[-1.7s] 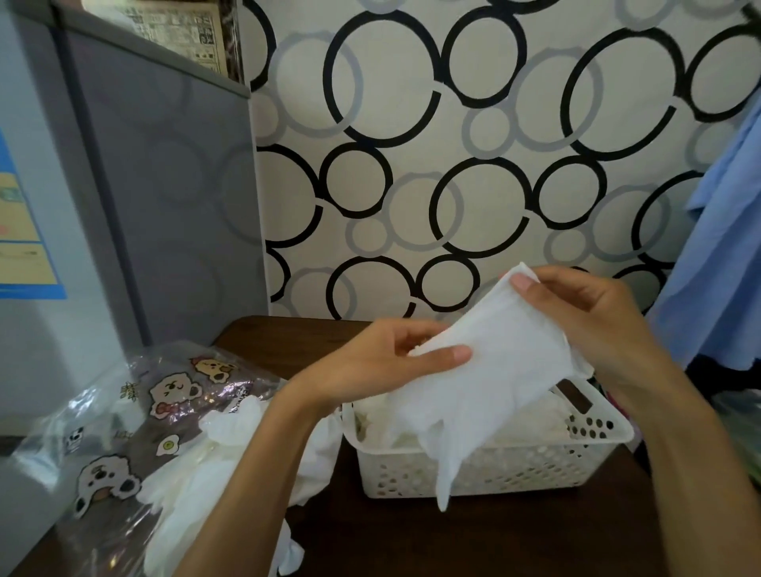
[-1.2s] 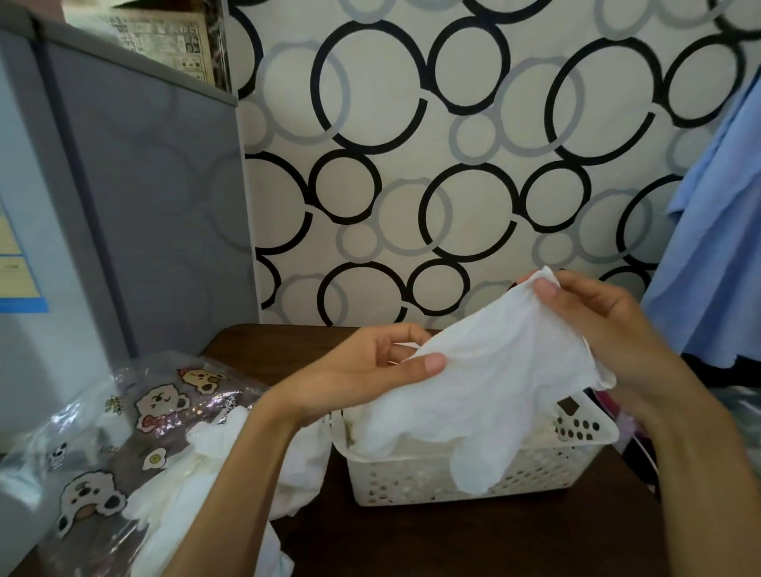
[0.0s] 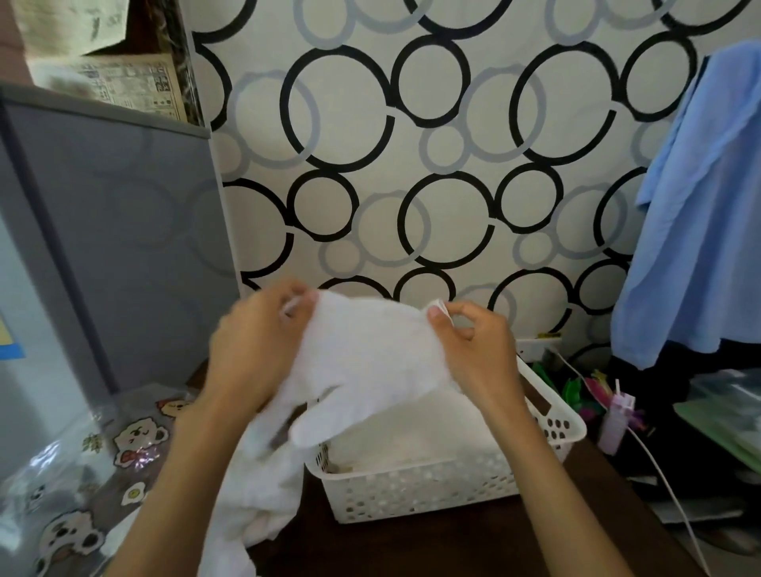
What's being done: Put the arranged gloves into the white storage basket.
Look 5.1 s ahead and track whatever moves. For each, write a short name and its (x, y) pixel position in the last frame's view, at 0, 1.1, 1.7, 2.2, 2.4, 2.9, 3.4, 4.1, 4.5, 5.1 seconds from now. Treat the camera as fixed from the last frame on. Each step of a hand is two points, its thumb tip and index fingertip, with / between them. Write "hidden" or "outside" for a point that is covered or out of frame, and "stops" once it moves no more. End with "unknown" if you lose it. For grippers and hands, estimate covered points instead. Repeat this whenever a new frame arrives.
white glove: (363, 363) (424, 416) (374, 451) stops
bunch of white gloves: (250, 494) (250, 494) (250, 494) (179, 529) (201, 525) (212, 490) (164, 498) (186, 529) (196, 539) (211, 527)
clear plastic bag with cartoon bears: (101, 482) (101, 482) (101, 482) (101, 482) (101, 482) (63, 523) (27, 560) (84, 496) (43, 512) (85, 497)
left hand: (308, 289)/(312, 287) (401, 443)/(392, 378) (207, 468)/(223, 425) (195, 442)/(196, 441) (230, 501)/(246, 425) (181, 456)/(205, 438) (111, 487)/(144, 467) (176, 492)/(171, 487) (197, 514)/(186, 477) (200, 514)/(202, 477)
right hand: (433, 301)/(429, 314) (458, 430)/(472, 386) (376, 405)/(381, 396) (242, 456)/(247, 452) (260, 443)/(256, 440) (254, 425)/(245, 411) (198, 474)/(213, 461) (230, 506)/(230, 507) (185, 496)/(207, 464) (258, 523)/(264, 526)

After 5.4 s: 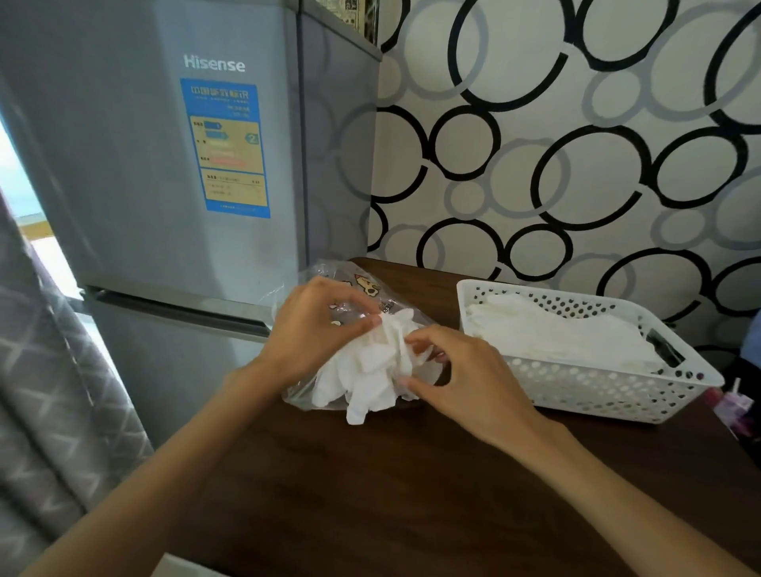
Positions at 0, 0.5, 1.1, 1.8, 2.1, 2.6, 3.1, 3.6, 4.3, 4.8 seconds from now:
white glove: hidden hidden (410, 339) (426, 304) (449, 305) (468, 303) (482, 293) (514, 282) (587, 279) (620, 284)
bunch of white gloves: (371, 366) (373, 365) (379, 370) (381, 348) (375, 361) (398, 378) (404, 383) stops
clear plastic bag with cartoon bears: (331, 321) (319, 350) (324, 319) (318, 321) (324, 315) stops
left hand: (381, 316)/(384, 312) (365, 275)/(362, 275) (388, 345)/(391, 324) (378, 324)/(382, 309) (382, 352)/(371, 340) (396, 366)/(394, 326) (459, 298)/(444, 325) (501, 252)/(474, 281) (538, 258)/(554, 270) (605, 251)/(589, 255)
right hand: (397, 379)/(400, 339) (406, 352)/(406, 315) (422, 307)/(416, 307) (418, 273)/(407, 270) (439, 255)/(440, 256) (456, 245)/(456, 255) (475, 252)/(466, 255) (494, 291)/(494, 250) (578, 262)/(579, 241) (669, 221)/(654, 257)

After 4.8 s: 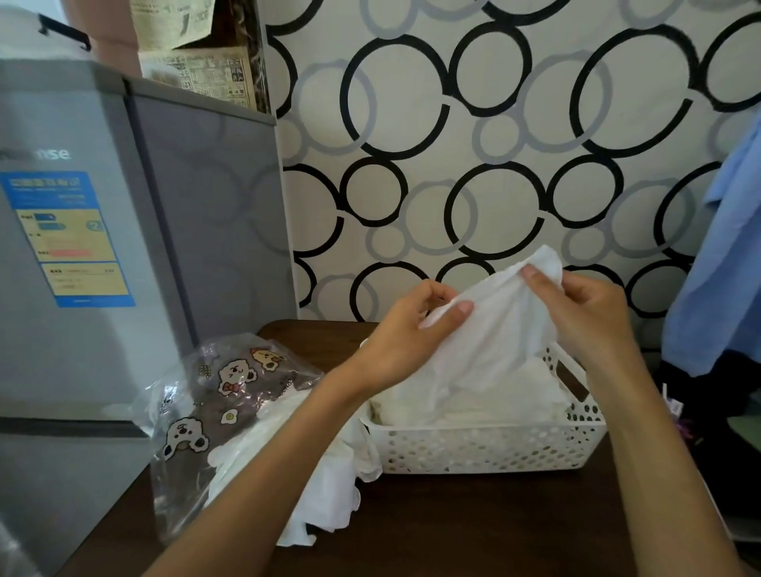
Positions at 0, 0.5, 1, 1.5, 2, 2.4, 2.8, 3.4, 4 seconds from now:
white glove: (482, 339) (436, 315) (396, 331) (462, 378) (470, 383) (476, 384) (462, 388) (431, 390) (431, 390)
bunch of white gloves: (309, 466) (309, 466) (309, 466) (309, 466) (309, 466) (309, 466) (309, 466) (299, 463) (282, 396)
left hand: (470, 301)/(462, 304) (371, 256)/(393, 273) (375, 259)/(379, 281) (441, 318)/(434, 308) (414, 375)/(433, 366) (458, 372)/(461, 330) (456, 372)/(448, 342) (288, 420)/(298, 408) (259, 331)/(273, 336)
right hand: (524, 263)/(526, 297) (495, 248)/(481, 258) (464, 293)/(455, 298) (536, 342)/(540, 339) (535, 358)/(544, 338) (500, 340)/(508, 315) (487, 401)/(506, 353) (316, 503)/(342, 441) (280, 328)/(290, 312)

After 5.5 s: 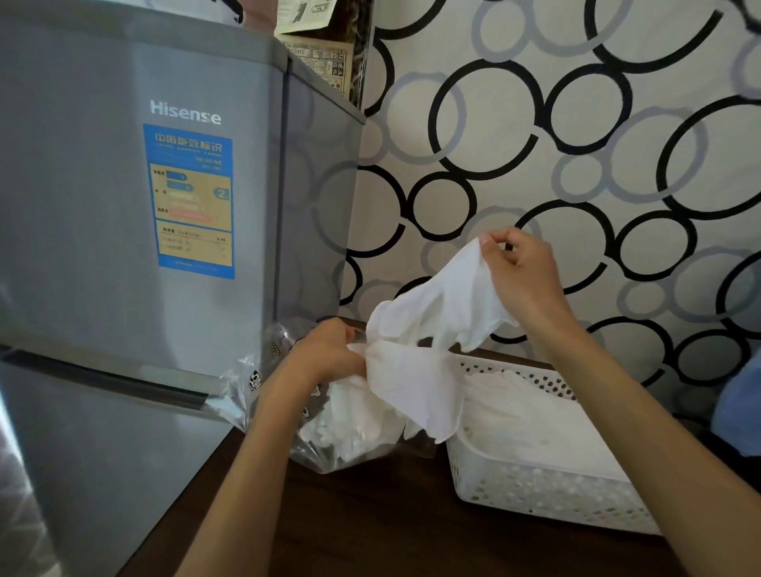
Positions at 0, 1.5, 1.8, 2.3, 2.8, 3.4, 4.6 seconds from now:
white glove: (449, 303) (502, 341) (523, 343) (557, 321) (545, 409) (563, 429) (559, 437)
white glove: (416, 387) (416, 387) (416, 387) (416, 387) (416, 387) (416, 387) (475, 380)
bunch of white gloves: (351, 419) (382, 425) (382, 425) (382, 425) (382, 425) (382, 425) (374, 436)
left hand: (378, 371)/(364, 347) (428, 303)/(448, 320) (440, 294)/(462, 301) (475, 249)/(450, 272) (500, 349)/(477, 355) (544, 453)/(529, 382) (400, 413)/(402, 402)
right hand: (485, 232)/(473, 237) (550, 306)/(535, 310) (601, 301)/(580, 321) (631, 285)/(609, 314) (611, 380)/(607, 392) (567, 442)/(576, 384) (514, 335)/(502, 354)

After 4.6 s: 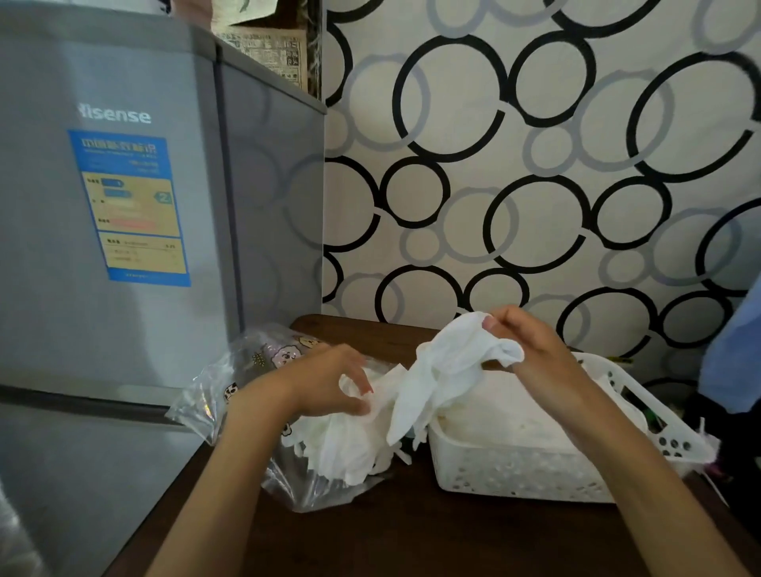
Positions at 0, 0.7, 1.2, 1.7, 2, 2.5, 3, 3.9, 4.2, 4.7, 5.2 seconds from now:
white glove: (446, 366) (492, 354) (474, 383) (530, 370) (561, 330) (533, 396) (577, 407) (505, 411) stops
white glove: hidden hidden hidden hidden hidden hidden hidden hidden hidden (393, 322) (404, 338)
bunch of white gloves: (345, 434) (394, 427) (394, 427) (394, 427) (394, 427) (394, 427) (394, 427) (371, 422) (344, 389) (323, 346) (340, 377)
clear plastic bag with cartoon bears: (262, 404) (262, 404) (262, 404) (262, 404) (262, 404) (262, 404) (262, 404) (267, 399) (275, 395) (253, 385) (288, 380)
left hand: (373, 407)/(377, 396) (452, 332)/(452, 343) (433, 308)/(429, 338) (463, 320)/(469, 346) (425, 259)/(443, 272) (475, 339)/(462, 345) (535, 388)/(511, 357) (357, 407)/(347, 399) (300, 341)/(303, 353) (287, 303)/(298, 313) (346, 305)/(346, 317)
right hand: (478, 317)/(467, 338) (551, 286)/(502, 306) (493, 350)/(484, 355) (585, 292)/(565, 305) (598, 257)/(579, 288) (579, 345)/(589, 352) (564, 358)/(564, 327) (468, 381)/(452, 359) (433, 343)/(415, 339) (403, 329)/(409, 329) (401, 321)/(410, 311)

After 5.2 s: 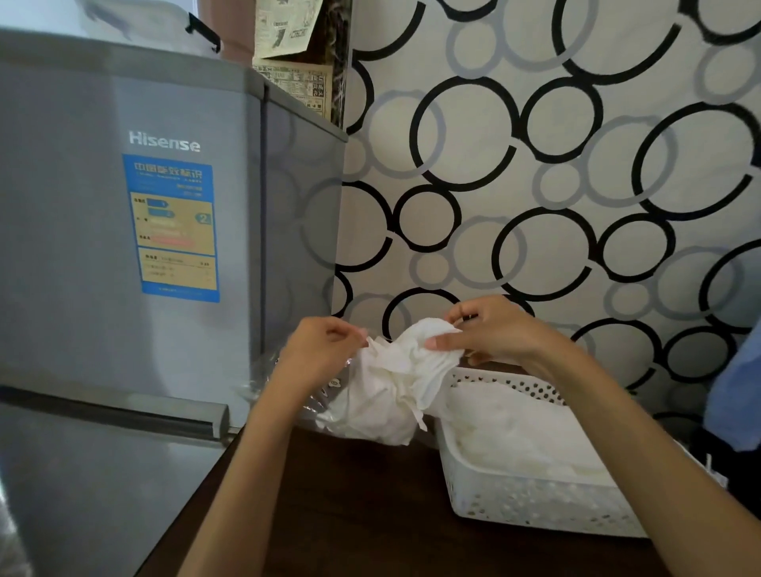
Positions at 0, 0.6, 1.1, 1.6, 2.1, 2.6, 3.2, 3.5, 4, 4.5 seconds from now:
white glove: (426, 363) (422, 367) (443, 366) (441, 379) (435, 363) (480, 333) (483, 404) (519, 422) (518, 375) (570, 369)
bunch of white gloves: (371, 399) (368, 404) (382, 403) (385, 415) (387, 413) (388, 410) (399, 427) stops
clear plastic bag with cartoon bears: (312, 399) (289, 380) (287, 378) (294, 379) (287, 377) (286, 377) (303, 395) stops
left hand: (370, 328)/(370, 339) (414, 354)/(380, 323) (383, 371)/(362, 314) (382, 388)/(373, 360) (384, 383)/(380, 351) (356, 378)/(367, 349) (440, 305)/(446, 323) (490, 401)/(490, 401) (473, 345)/(482, 375) (521, 299)/(512, 319)
right hand: (424, 346)/(431, 336) (383, 332)/(404, 330) (443, 328)/(440, 341) (450, 354)/(438, 360) (455, 322)/(440, 318) (537, 280)/(516, 268) (486, 379)/(460, 380) (522, 401)/(511, 386) (575, 331)/(568, 331) (655, 299)/(647, 309)

